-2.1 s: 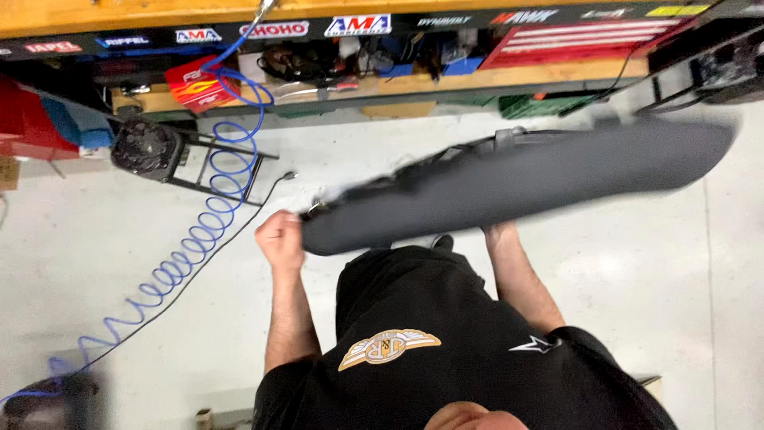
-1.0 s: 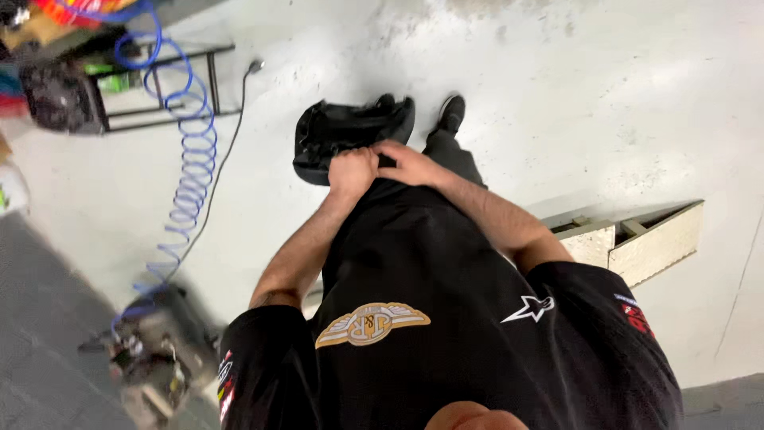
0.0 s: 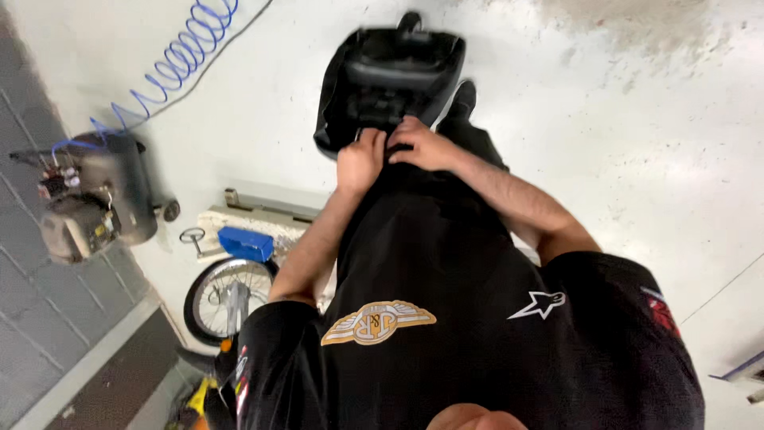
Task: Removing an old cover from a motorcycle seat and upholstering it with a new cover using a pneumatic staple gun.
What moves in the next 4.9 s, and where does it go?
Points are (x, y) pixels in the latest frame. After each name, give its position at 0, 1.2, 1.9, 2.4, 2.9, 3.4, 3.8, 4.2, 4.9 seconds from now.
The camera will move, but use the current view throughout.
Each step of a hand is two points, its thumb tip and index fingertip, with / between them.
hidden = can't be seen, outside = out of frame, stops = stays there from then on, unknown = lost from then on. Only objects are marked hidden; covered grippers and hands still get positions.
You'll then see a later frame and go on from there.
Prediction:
black motorcycle seat with cover: (389, 93) (349, 6) (359, 19) (359, 29) (355, 31) (352, 34) (355, 37) stops
left hand: (389, 137)/(379, 140) (351, 55)/(344, 58) (343, 35)/(329, 47) (348, 61)/(340, 67) (347, 49)/(331, 64) (355, 56)/(323, 66) (341, 52)/(320, 65) (351, 57)/(318, 69) (331, 39)/(334, 42)
right hand: (387, 160)/(388, 150) (355, 59)/(356, 48) (344, 29)/(361, 32) (342, 49)/(351, 42) (347, 55)/(355, 52) (347, 36)/(351, 42) (345, 45)/(346, 39) (336, 46)/(348, 37) (340, 60)/(352, 56)

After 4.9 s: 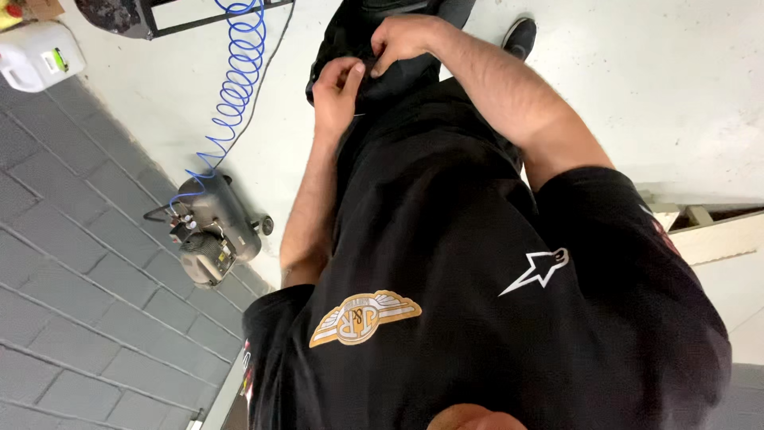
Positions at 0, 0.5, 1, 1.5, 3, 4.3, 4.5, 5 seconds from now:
left hand: (358, 66)/(361, 66) (372, 81)/(361, 68) (362, 75)/(352, 89) (363, 87)/(358, 89) (367, 71)/(360, 72) (367, 61)/(359, 64) (368, 63)/(359, 65) (377, 66)/(364, 77)
right hand: (371, 74)/(382, 64) (374, 67)/(396, 60) (375, 58)/(391, 55) (381, 70)/(393, 61) (381, 53)/(382, 48) (363, 49)/(370, 49) (369, 50)/(372, 43) (364, 55)/(371, 56)

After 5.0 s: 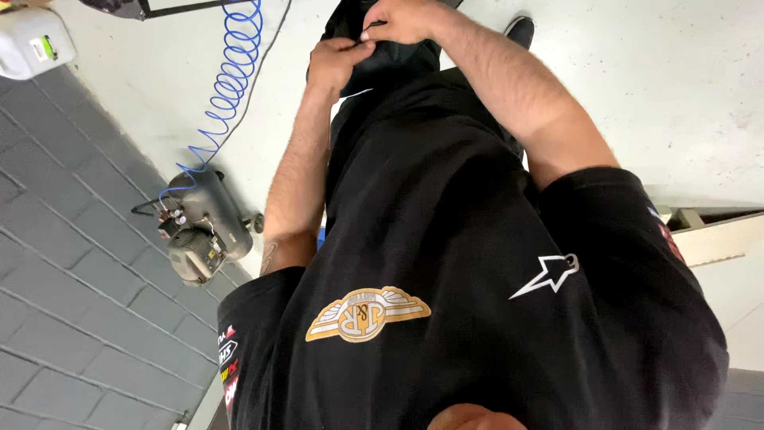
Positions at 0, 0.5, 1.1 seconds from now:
left hand: (374, 44)/(361, 56) (370, 60)/(347, 69) (368, 65)/(344, 67)
right hand: (362, 35)/(368, 37) (366, 56)/(367, 49) (374, 81)/(369, 59)

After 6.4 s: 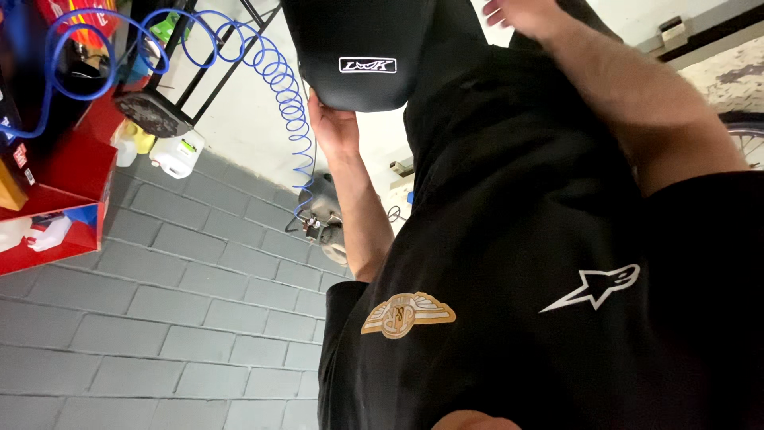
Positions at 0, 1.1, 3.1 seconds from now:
black motorcycle seat with cover: (356, 48) outside outside
left hand: (314, 91)/(319, 76) (335, 54)/(350, 47) (425, 29)/(418, 37)
right hand: outside/(484, 1) (416, 55)/(447, 36) unknown

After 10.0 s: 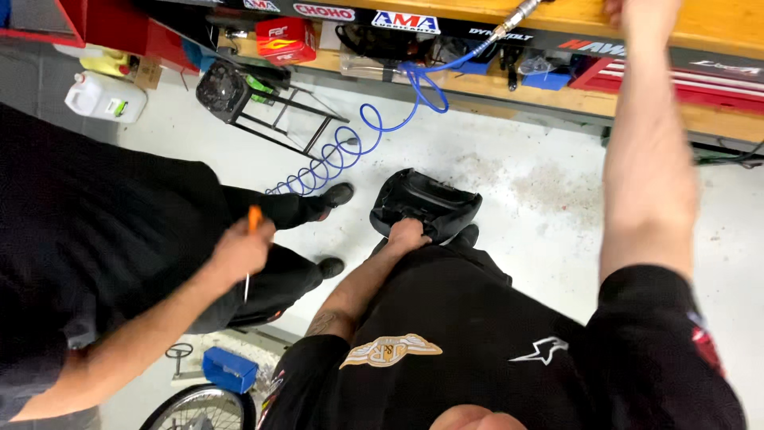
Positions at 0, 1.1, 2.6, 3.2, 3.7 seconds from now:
black motorcycle seat with cover: (424, 209) (456, 199) (589, 205) (515, 73) (432, 9)
left hand: (432, 239)/(417, 238) (492, 223)/(478, 214) (383, 169)/(384, 184) (323, 177)/(326, 164) (271, 107)/(276, 105)
right hand: outside/(620, 1) (504, 284)/(497, 287) (712, 274)/(672, 220) (658, 98)/(607, 56) outside/(550, 10)

